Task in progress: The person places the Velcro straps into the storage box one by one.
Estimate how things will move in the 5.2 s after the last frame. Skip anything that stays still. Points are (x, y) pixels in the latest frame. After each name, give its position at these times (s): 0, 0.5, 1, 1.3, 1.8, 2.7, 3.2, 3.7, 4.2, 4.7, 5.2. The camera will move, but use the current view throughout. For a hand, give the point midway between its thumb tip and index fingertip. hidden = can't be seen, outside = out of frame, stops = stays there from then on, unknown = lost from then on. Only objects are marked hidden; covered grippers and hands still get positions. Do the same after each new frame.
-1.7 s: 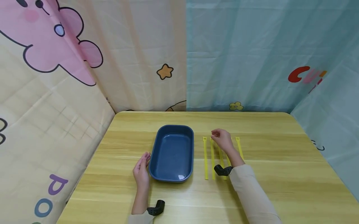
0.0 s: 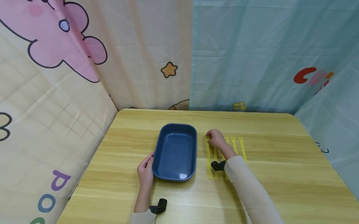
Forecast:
yellow Velcro strap: (209, 158) (208, 158) (207, 154) (206, 152) (209, 149) (207, 145) (203, 146) (188, 148) (177, 154) (168, 154) (165, 154)
right hand: (206, 140) (207, 137) (208, 132) (209, 130) (211, 128) (211, 124) (207, 124) (194, 127) (182, 133) (175, 134) (173, 135)

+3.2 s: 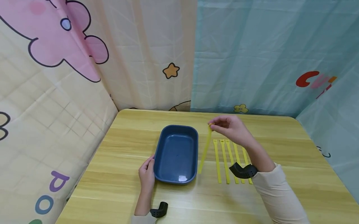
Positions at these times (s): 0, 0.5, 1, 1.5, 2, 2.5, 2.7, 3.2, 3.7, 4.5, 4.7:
yellow Velcro strap: (205, 149) (190, 152) (179, 157) (169, 157) (165, 156) stops
right hand: (209, 127) (196, 130) (183, 135) (176, 136) (174, 136) (172, 137) (172, 137) (172, 139) (173, 139) (173, 138) (173, 136)

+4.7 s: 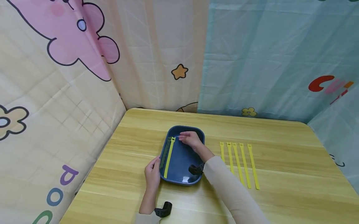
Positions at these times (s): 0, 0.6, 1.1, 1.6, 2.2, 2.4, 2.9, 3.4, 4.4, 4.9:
right hand: (179, 137) (180, 136) (187, 134) (194, 133) (204, 132) (207, 132) (215, 135) (221, 141) (220, 144) (220, 144)

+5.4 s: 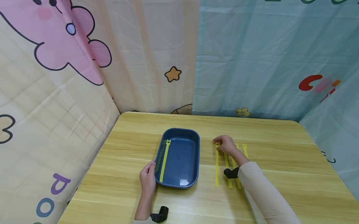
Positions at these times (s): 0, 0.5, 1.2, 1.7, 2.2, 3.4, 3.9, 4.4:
yellow Velcro strap: (217, 164) (218, 165) (214, 161) (215, 159) (216, 158) (216, 156) stops
right hand: (214, 146) (215, 145) (217, 140) (218, 137) (218, 136) (219, 134) stops

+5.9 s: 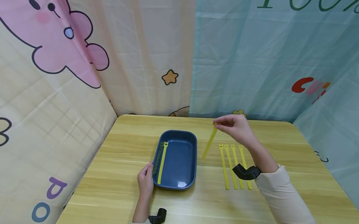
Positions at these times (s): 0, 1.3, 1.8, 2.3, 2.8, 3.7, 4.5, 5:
yellow Velcro strap: (209, 142) (181, 158) (175, 165) (171, 165) (168, 162) stops
right hand: (214, 125) (184, 140) (176, 147) (172, 146) (172, 142) stops

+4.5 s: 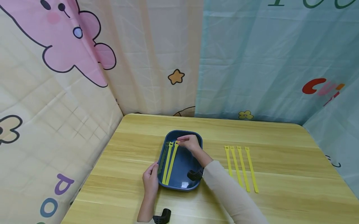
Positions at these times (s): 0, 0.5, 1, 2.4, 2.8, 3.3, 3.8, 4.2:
right hand: (177, 142) (176, 142) (176, 143) (181, 138) (189, 136) (199, 135) (205, 137) (211, 139)

